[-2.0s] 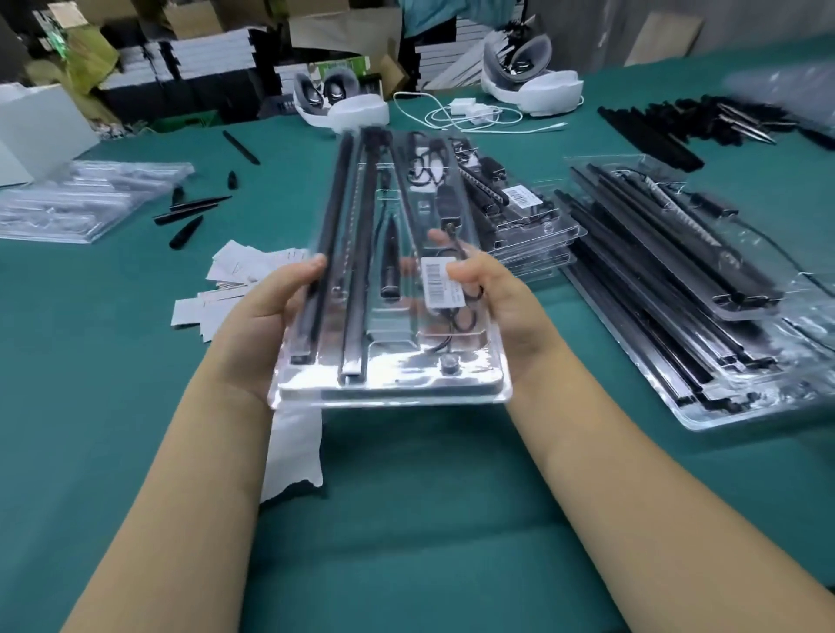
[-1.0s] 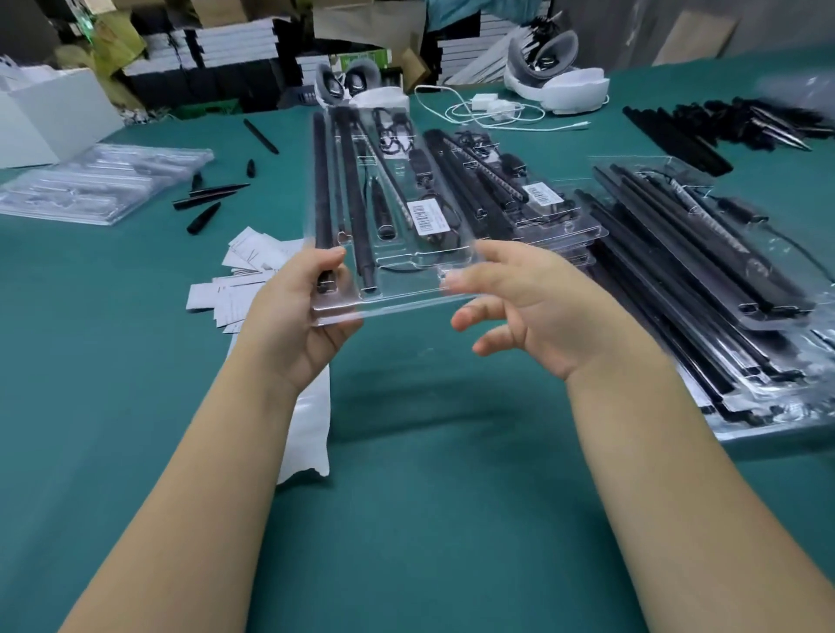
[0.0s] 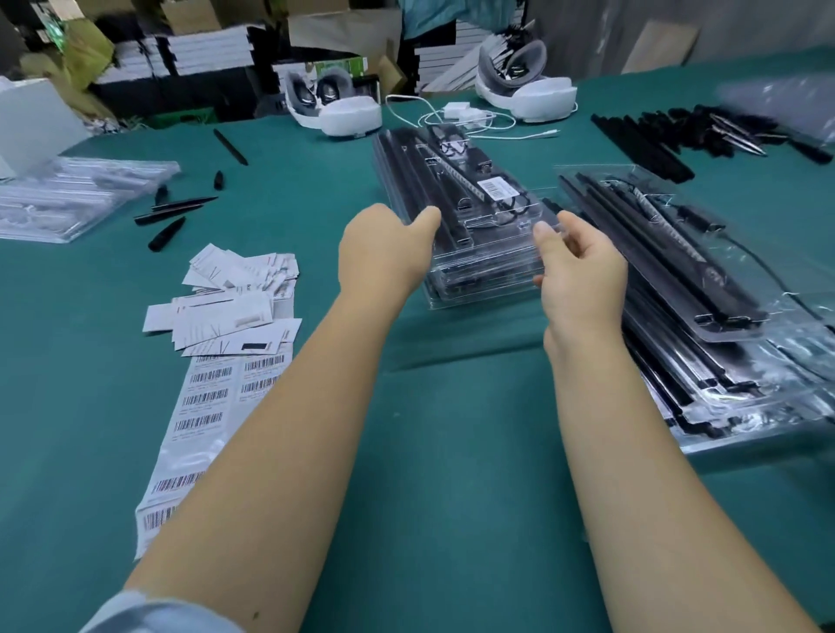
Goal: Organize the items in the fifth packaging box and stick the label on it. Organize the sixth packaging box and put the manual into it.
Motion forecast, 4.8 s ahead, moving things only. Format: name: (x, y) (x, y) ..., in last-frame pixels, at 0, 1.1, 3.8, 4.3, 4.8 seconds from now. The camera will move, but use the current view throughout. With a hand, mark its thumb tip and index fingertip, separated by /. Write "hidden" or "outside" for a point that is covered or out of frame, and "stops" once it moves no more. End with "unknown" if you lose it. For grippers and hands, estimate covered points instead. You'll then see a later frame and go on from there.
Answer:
clear blister pack of black rods: (691, 251) (691, 251) (732, 270) (652, 221) (302, 184)
coiled black USB cable: hidden hidden outside (761, 477) (409, 347)
left hand: (421, 212)/(390, 241) (442, 222)/(409, 255) (661, 278)/(658, 294) (541, 284)/(554, 287) (244, 262)/(271, 261)
right hand: (539, 220)/(559, 209) (540, 237)/(559, 226) unknown

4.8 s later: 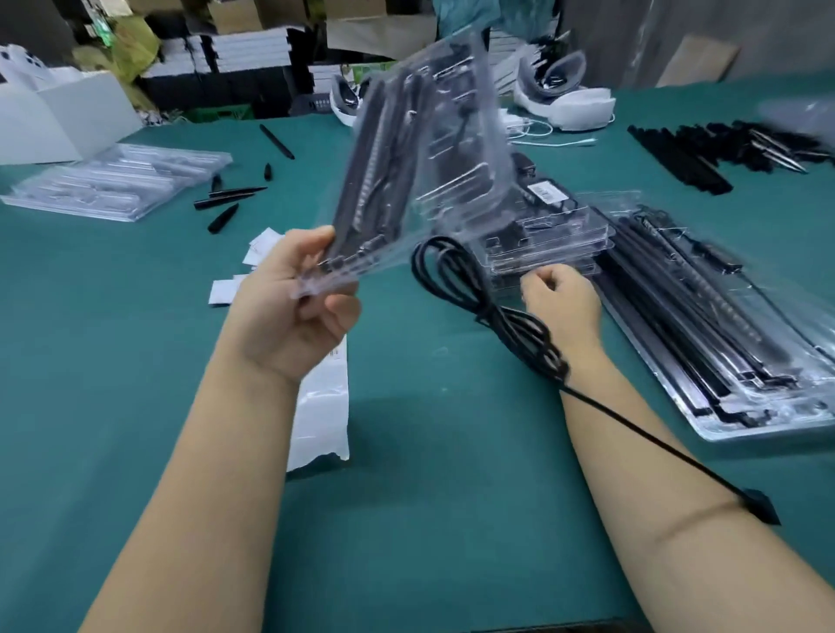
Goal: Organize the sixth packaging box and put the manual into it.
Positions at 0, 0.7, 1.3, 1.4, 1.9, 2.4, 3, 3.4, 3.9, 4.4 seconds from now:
clear blister pack of black rods: (415, 167) (363, 268) (381, 283) (384, 290) (393, 330) (390, 325) (390, 325) (390, 325) (390, 325) (404, 323)
coiled black USB cable: (493, 313) (425, 362) (446, 394) (453, 401) (467, 479) (471, 503) (493, 530) (446, 392) (495, 377) (504, 375)
left hand: (338, 237)/(358, 238) (312, 291)/(312, 301) (333, 300)/(325, 325) (339, 290)/(338, 328) (364, 335)/(322, 381) (494, 453)/(482, 438) (600, 502)/(582, 504) (408, 265)/(422, 286) (448, 392)/(478, 363) (471, 415)/(458, 409)
right hand: (529, 278)/(522, 287) (467, 278)/(464, 302) (458, 285)/(473, 328) (462, 293)/(490, 329) (472, 363)/(495, 388) (467, 297)/(500, 339) (473, 293)/(478, 316) (463, 319)/(421, 370) (454, 363)/(463, 382) (456, 354)/(487, 370)

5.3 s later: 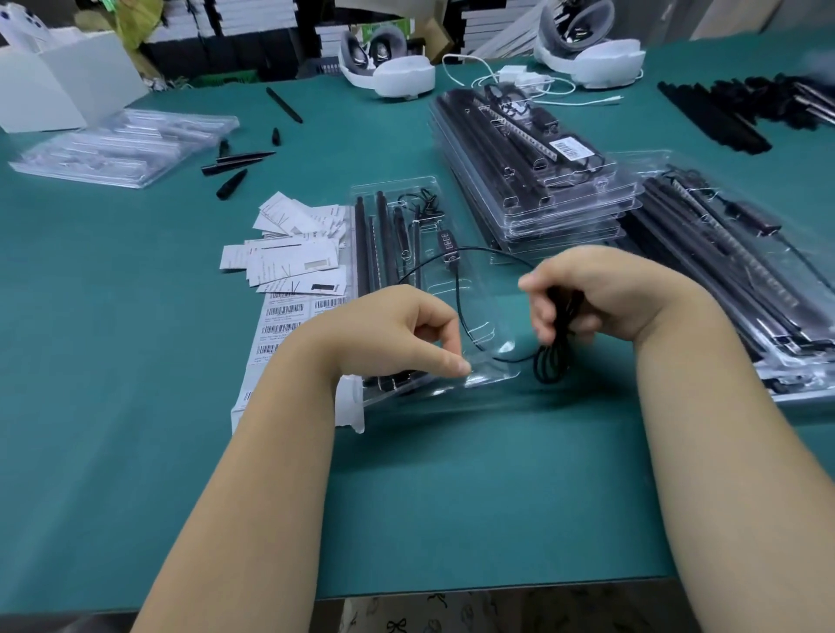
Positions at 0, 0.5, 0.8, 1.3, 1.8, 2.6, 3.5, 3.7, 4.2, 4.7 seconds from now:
clear blister pack of black rods: (420, 277) (397, 305) (393, 309) (416, 316) stops
coiled black USB cable: (557, 334) (593, 219) (618, 205) (586, 189) (510, 213) (486, 251) (487, 259) (496, 258) (502, 256) (527, 240)
left hand: (470, 373)/(448, 371) (424, 434)/(410, 421) (481, 389)/(407, 425) (538, 218)/(509, 196) (458, 198)/(469, 252) (452, 211)/(464, 252) (470, 219)/(470, 227) (479, 216)/(488, 239) (449, 204)/(456, 251) (446, 235)/(434, 254)
right hand: (508, 290)/(546, 322) (617, 158)/(578, 208) (702, 136)/(648, 174) (663, 120)/(610, 164) (606, 147)/(568, 221) (474, 232)/(479, 266) (475, 222)/(454, 257) (481, 223)/(481, 258) (491, 221)/(489, 258) (522, 206)/(512, 238)

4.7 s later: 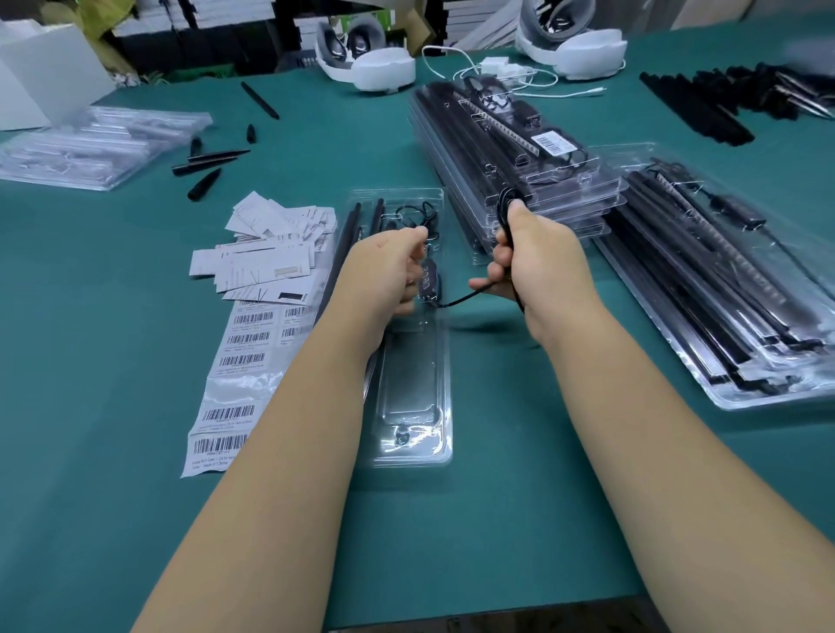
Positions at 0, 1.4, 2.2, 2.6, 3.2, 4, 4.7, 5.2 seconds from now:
coiled black USB cable: (509, 241) (469, 307) (492, 315) (476, 315) (452, 261) (447, 264) (440, 261) (455, 261)
left hand: (425, 237)/(413, 257) (421, 284)/(439, 266) (492, 319)/(480, 300) (496, 320)/(474, 306) (477, 267)/(469, 306) (471, 281)/(467, 297) (475, 264)/(437, 296) (483, 281)/(477, 290)
right hand: (503, 205)/(493, 238) (465, 330)/(459, 327) (462, 300)/(476, 302) (467, 266)/(485, 302) (480, 209)/(478, 209) (438, 206)/(426, 260) (476, 274)/(483, 270) (481, 246)/(466, 249)

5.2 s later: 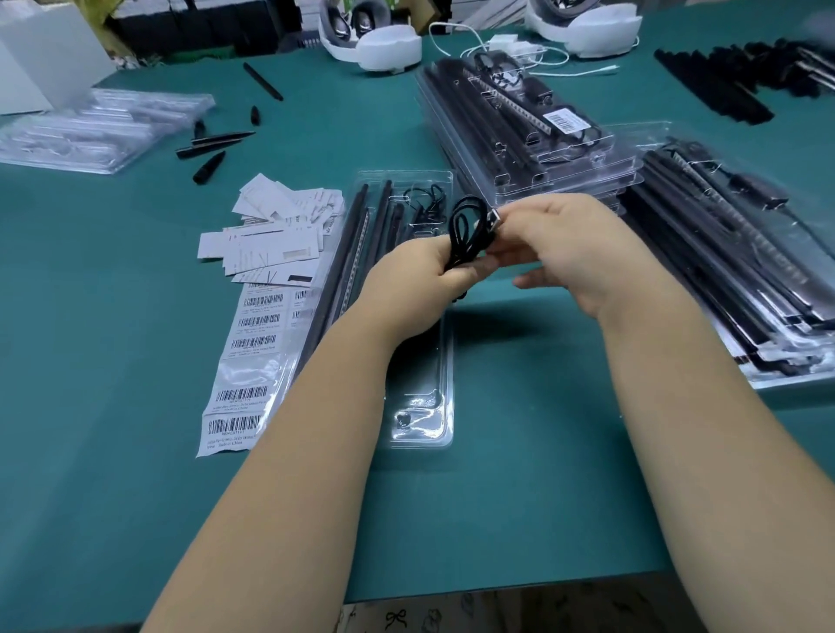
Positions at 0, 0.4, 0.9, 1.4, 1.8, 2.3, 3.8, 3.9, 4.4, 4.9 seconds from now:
coiled black USB cable: (467, 241) (499, 304) (496, 306) (514, 321) (499, 308) (485, 288) (432, 332) (430, 334) (420, 334) (424, 338)
left hand: (496, 261)/(489, 272) (519, 306)/(484, 295) (509, 319)/(468, 310) (519, 338)/(468, 280) (499, 341)/(420, 310) (443, 321)/(393, 331) (436, 296)/(388, 322) (437, 294)/(390, 323) (415, 267)/(375, 306) (411, 272)/(385, 301)
right hand: (494, 225)/(479, 228) (503, 296)/(512, 315) (478, 299)/(516, 326) (458, 293)/(504, 331) (468, 293)/(495, 325) (459, 264)/(471, 299) (420, 319)/(440, 331) (423, 313)/(438, 332) (409, 328)/(413, 337) (426, 364)/(410, 326)

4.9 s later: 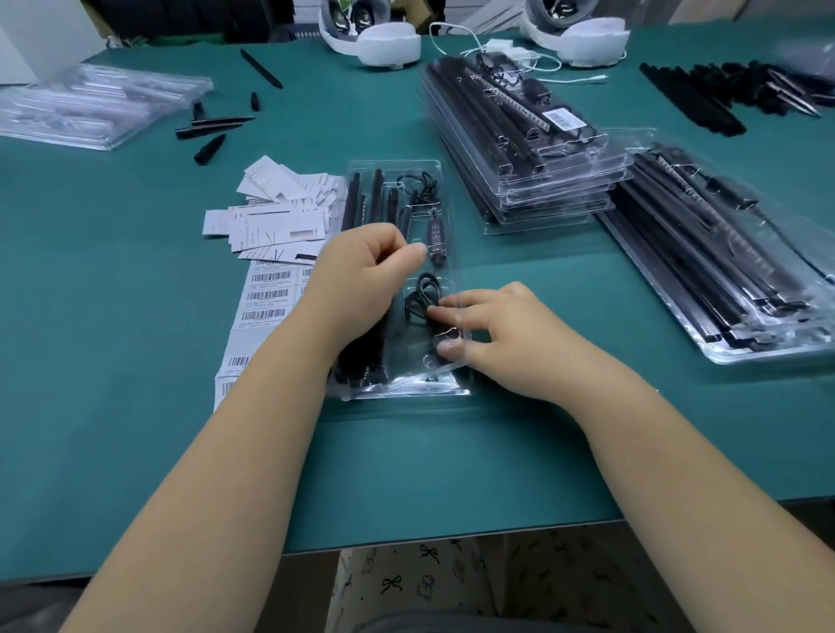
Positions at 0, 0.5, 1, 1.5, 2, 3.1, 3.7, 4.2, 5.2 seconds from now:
left hand: (421, 249)/(397, 275) (409, 302)/(412, 276) (432, 308)/(420, 270) (446, 320)/(426, 250) (451, 325)/(428, 252) (437, 366)/(426, 255) (437, 243)/(439, 230) (439, 247)/(437, 226) (277, 234)/(266, 217)
right hand: (432, 337)/(416, 302) (453, 333)/(432, 314) (437, 340)/(444, 315) (456, 334)/(440, 334) (447, 340)/(455, 303) (449, 351)/(438, 295) stops

